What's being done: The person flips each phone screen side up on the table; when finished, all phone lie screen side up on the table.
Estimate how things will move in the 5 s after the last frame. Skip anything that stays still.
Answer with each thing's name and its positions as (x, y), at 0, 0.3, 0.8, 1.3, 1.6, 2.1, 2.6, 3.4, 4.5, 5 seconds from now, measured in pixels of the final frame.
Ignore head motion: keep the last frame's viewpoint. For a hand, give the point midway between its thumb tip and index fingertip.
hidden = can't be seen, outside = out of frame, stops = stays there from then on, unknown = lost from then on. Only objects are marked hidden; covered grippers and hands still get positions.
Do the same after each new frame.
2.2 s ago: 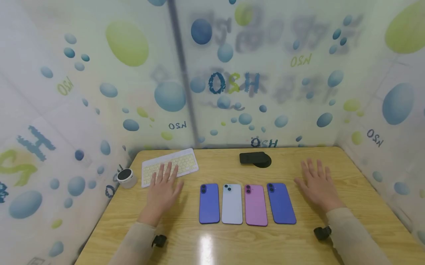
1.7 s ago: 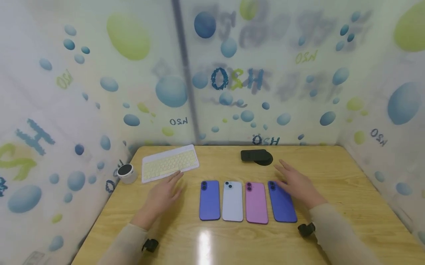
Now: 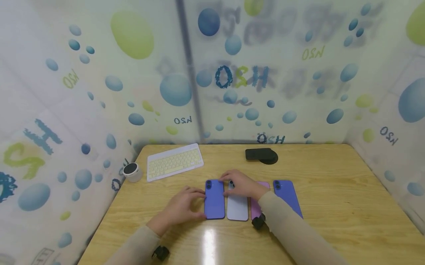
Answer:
blue phone: (214, 199) (215, 199) (213, 199) (212, 197) (212, 197) (213, 196) (213, 196) (208, 198) (205, 198) (202, 200)
left hand: (203, 207) (204, 207) (202, 207) (201, 206) (203, 206) (206, 205) (207, 202) (203, 200) (195, 200) (190, 203)
right hand: (217, 187) (218, 188) (217, 188) (216, 185) (215, 184) (214, 182) (211, 182) (205, 183) (205, 189) (205, 190)

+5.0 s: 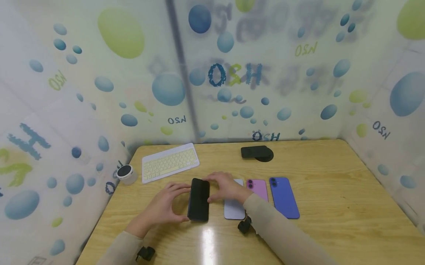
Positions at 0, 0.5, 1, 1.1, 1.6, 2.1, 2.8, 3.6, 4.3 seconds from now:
left hand: (187, 204) (186, 206) (186, 207) (186, 206) (198, 202) (214, 201) (222, 205) stops
right hand: (201, 190) (201, 190) (201, 191) (202, 190) (219, 186) (235, 185) stops

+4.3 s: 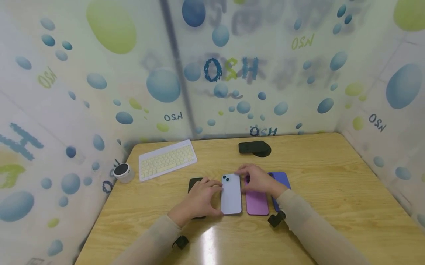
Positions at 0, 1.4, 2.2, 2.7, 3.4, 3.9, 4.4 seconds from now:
pale blue-white phone: (231, 194) (229, 193) (225, 193) (223, 194) stops
left hand: (220, 202) (224, 201) (221, 197) (219, 196) (215, 196) (213, 197) (211, 199)
right hand: (234, 181) (228, 178) (223, 178) (220, 179) (222, 183) stops

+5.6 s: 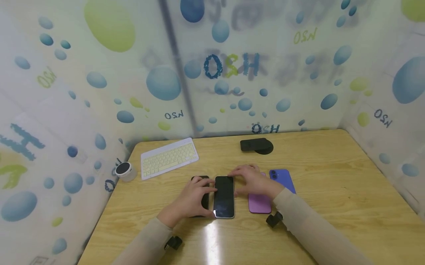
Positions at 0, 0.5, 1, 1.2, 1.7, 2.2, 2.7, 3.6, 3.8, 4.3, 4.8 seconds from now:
left hand: (214, 202) (225, 201) (239, 201) (243, 200) (246, 201) (247, 201) (247, 200) (247, 200) (247, 201) (249, 201) (251, 198)
right hand: (228, 185) (246, 180) (257, 182) (259, 182) (260, 182) (260, 182) (260, 182) (258, 178) (258, 177) (257, 176) (254, 175)

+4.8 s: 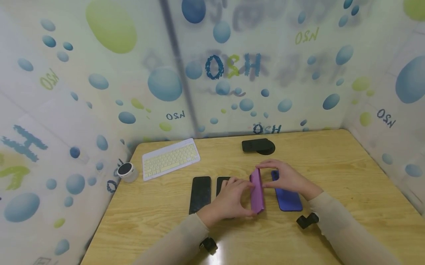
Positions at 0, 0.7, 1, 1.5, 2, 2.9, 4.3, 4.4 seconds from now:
left hand: (252, 199) (252, 197) (251, 195) (248, 193) (245, 192) (238, 196) (240, 202) (241, 202)
right hand: (256, 176) (252, 176) (251, 177) (248, 176) (249, 180) (251, 183) stops

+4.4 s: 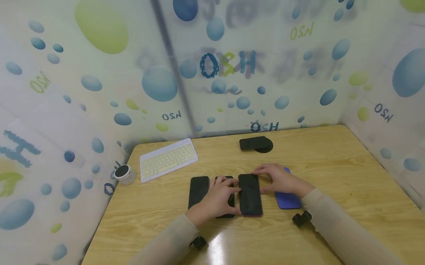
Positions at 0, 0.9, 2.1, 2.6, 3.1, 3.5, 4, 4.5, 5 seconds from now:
left hand: (239, 201) (265, 194) (278, 196) (277, 196) (277, 196) (276, 196) (277, 198) (280, 196) (280, 194)
right hand: (252, 182) (280, 177) (287, 179) (286, 179) (287, 179) (287, 177) (287, 175) (285, 174) (281, 173)

